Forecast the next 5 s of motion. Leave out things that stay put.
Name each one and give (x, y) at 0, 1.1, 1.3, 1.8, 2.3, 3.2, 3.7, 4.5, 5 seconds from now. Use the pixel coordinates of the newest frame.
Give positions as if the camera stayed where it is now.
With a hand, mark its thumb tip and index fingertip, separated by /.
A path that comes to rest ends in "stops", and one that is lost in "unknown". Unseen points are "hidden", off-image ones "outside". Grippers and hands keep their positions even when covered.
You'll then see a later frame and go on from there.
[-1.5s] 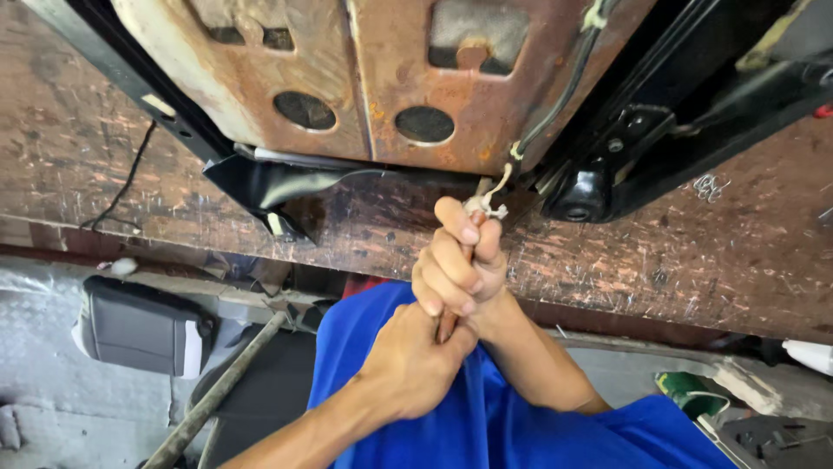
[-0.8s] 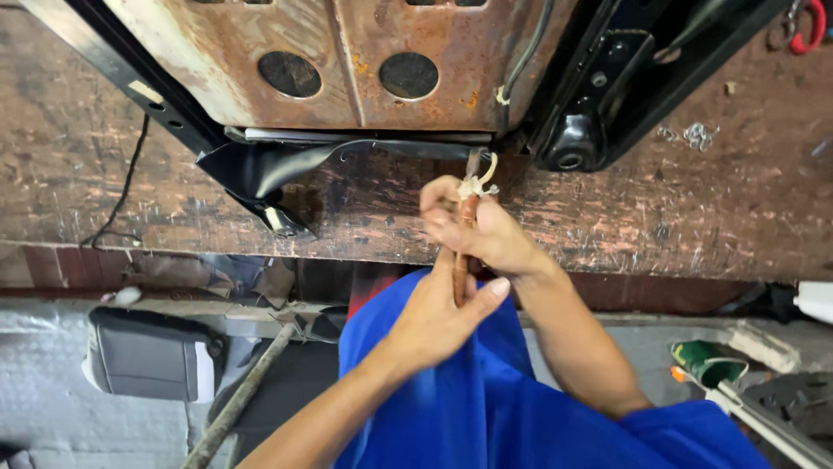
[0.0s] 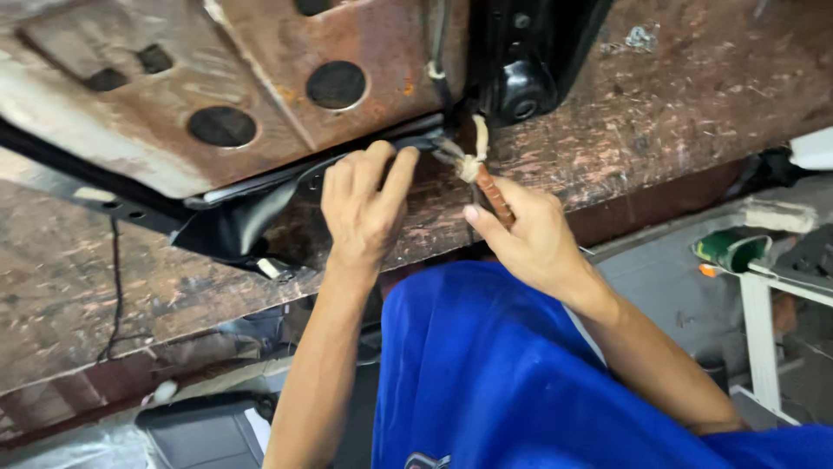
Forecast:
hog ring pliers with red and orange handles: (482, 185) (759, 210) (745, 177) (656, 190) (569, 225) (549, 243) (566, 227) (501, 191) (460, 199)
small metal hog ring: hidden hidden (605, 61) (583, 154) (473, 191) (495, 213) (509, 203) (454, 141) (430, 137)
left hand: (398, 177)/(409, 149) (609, 47)/(605, 20) (611, 65)/(599, 65) (578, 159)/(573, 150) (483, 212)/(473, 202) (499, 238)/(478, 196) (522, 229)/(505, 184) (403, 169)/(409, 141) (413, 162)/(406, 137)
right hand: (473, 210)/(474, 179) (739, 227)/(734, 175) (721, 205)/(707, 140) (646, 222)/(607, 172) (571, 262)/(527, 221) (568, 281)/(508, 259) (573, 265)/(534, 256) (509, 221)/(470, 199) (467, 236)/(439, 199)

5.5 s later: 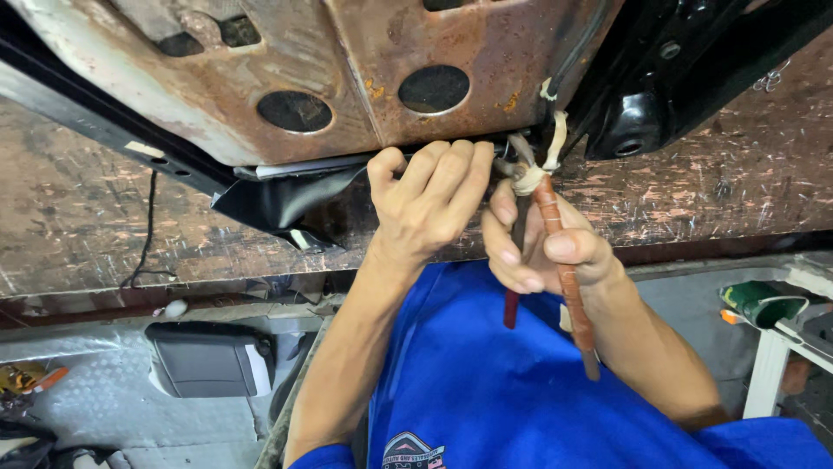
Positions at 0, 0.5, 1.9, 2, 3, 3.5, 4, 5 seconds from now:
hog ring pliers with red and orange handles: (539, 208) (531, 213) (523, 215) (525, 216) (558, 241) (575, 240) (582, 247) (576, 240)
left hand: (483, 167)/(485, 139) (498, 164)/(487, 146) (507, 168)/(488, 134) (505, 167)/(489, 134) (500, 158)/(497, 143) (594, 301)/(655, 346) (621, 308)/(630, 348) (600, 264)/(650, 332)
right hand: (563, 247)/(508, 214) (517, 216)/(494, 192) (507, 202)/(502, 181) (506, 203)/(501, 183) (511, 174)/(532, 215) (513, 168)/(536, 203) (511, 162)/(545, 203) (512, 185)/(516, 184)

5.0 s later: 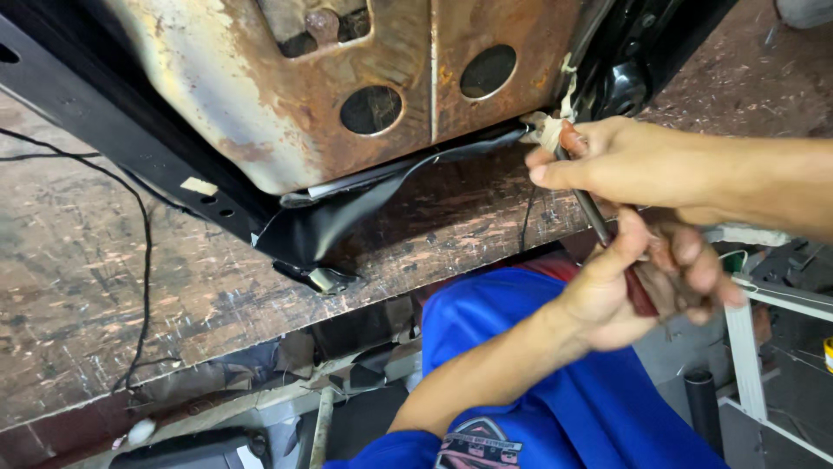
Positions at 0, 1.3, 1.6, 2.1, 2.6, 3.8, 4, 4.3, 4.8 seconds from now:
hog ring pliers with red and orange handles: (592, 202) (731, 169) (754, 162) (708, 141) (701, 132) (701, 130) (669, 151) (671, 155) (714, 155)
left hand: (617, 218)/(678, 263) (606, 155)/(602, 150) (645, 62)/(657, 30) (649, 20)/(643, 7) (657, 30)/(661, 14) (345, 174)/(335, 170) (374, 208)/(367, 185) (405, 366)/(393, 367) (643, 109)/(650, 83)
right hand: (526, 169)/(526, 169) (725, 169)/(685, 145) (753, 162)/(713, 141) (715, 128)/(676, 112) (702, 129)/(663, 114) (699, 128)/(664, 115) (673, 150)/(640, 131) (666, 158)/(648, 127) (713, 157)/(683, 131)

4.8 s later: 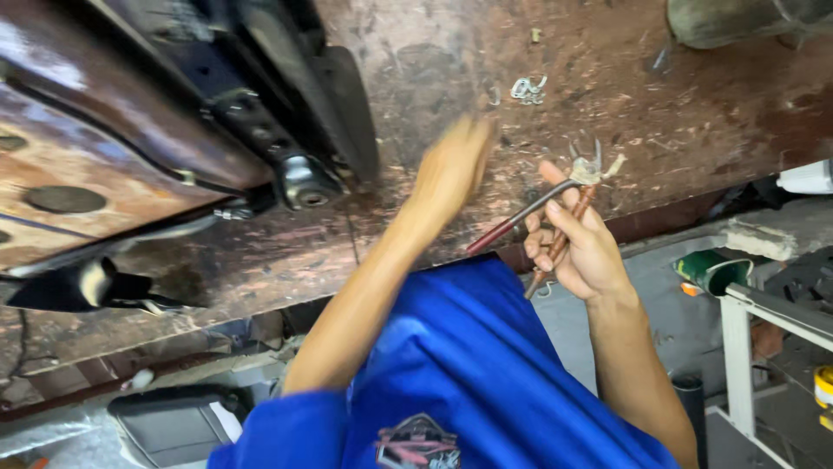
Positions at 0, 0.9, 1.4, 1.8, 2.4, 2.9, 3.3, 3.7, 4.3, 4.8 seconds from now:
hog ring pliers with red and orange handles: (566, 199) (548, 230) (355, 323) (288, 352) (274, 355) (297, 344) (312, 348) (295, 341) (272, 309) (215, 294)
small metal hog ring: (495, 95) (372, 225) (284, 318) (205, 348) (191, 345) (229, 325) (243, 331) (267, 295) hidden hidden
left hand: (489, 146)/(492, 119) (471, 203)/(471, 190) (289, 313)/(282, 293) (225, 342)/(211, 324) (218, 344)/(201, 313) (216, 348)/(197, 306) (230, 358)/(210, 310) (194, 281)/(154, 266) (206, 222)/(191, 210) (207, 230)/(190, 217)
right hand: (554, 205)/(546, 167) (536, 256)/(503, 197) (374, 357)/(381, 357) (308, 382)/(324, 375) (282, 376)/(281, 357) (304, 358)/(317, 362) (322, 359)/(332, 360) (301, 346)/(316, 333) (271, 319)/(270, 288) (244, 284)/(238, 312)

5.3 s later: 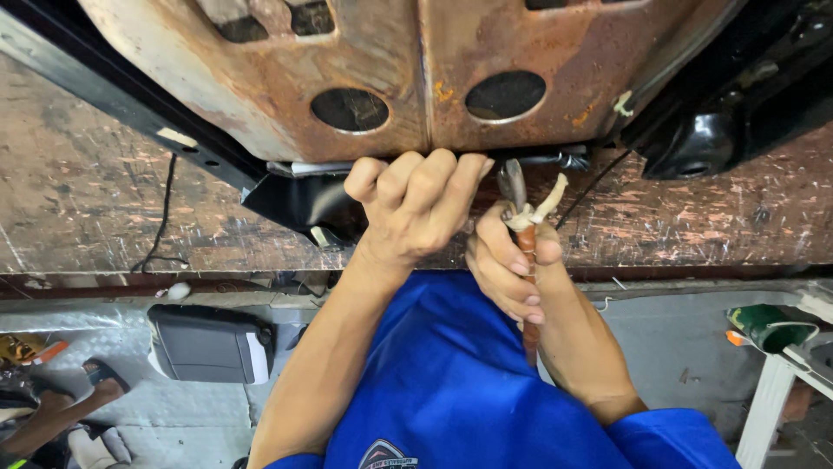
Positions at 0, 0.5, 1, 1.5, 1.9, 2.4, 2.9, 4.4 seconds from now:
hog ring pliers with red and orange handles: (525, 245) (491, 237) (487, 252) (701, 271) (649, 230) (641, 209) stops
black vinyl seat cover flap: (312, 202) (304, 200) (311, 201) (356, 174) (379, 154) (380, 147) (372, 147) (401, 167)
left hand: (478, 162)/(477, 152) (470, 198)/(479, 166) (466, 180)/(479, 155) (336, 206)/(319, 187) (369, 227)/(359, 225) (353, 197)/(372, 168) (368, 173)/(350, 165) (380, 146)/(355, 118)
right hand: (558, 243)/(527, 265) (512, 258)/(485, 265) (503, 276)/(479, 276) (706, 181)/(705, 195) (679, 103)/(702, 90) (745, 197)/(753, 187) (393, 228)/(374, 210) (339, 225)/(372, 214)

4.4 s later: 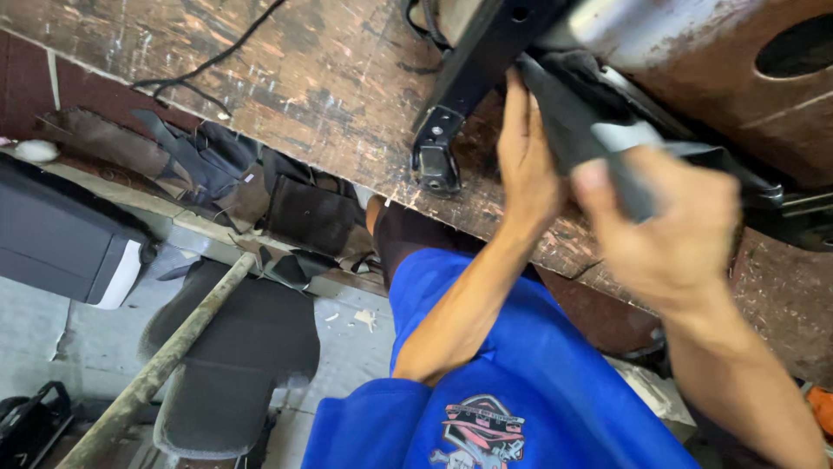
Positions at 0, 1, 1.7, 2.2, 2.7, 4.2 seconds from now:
black vinyl seat cover flap: (592, 137) (575, 104) (567, 78) (525, 100) (534, 93) (571, 100)
left hand: (545, 108)/(515, 69) (498, 85)/(520, 67) (488, 127)/(499, 104) (472, 131)/(483, 107) (483, 143)/(514, 116) (557, 75)/(554, 54)
right hand: (573, 160)/(586, 165) (621, 150)/(664, 127) (522, 173)/(568, 119) (517, 144)/(520, 122) (527, 154)/(532, 136) (579, 123)/(603, 119)

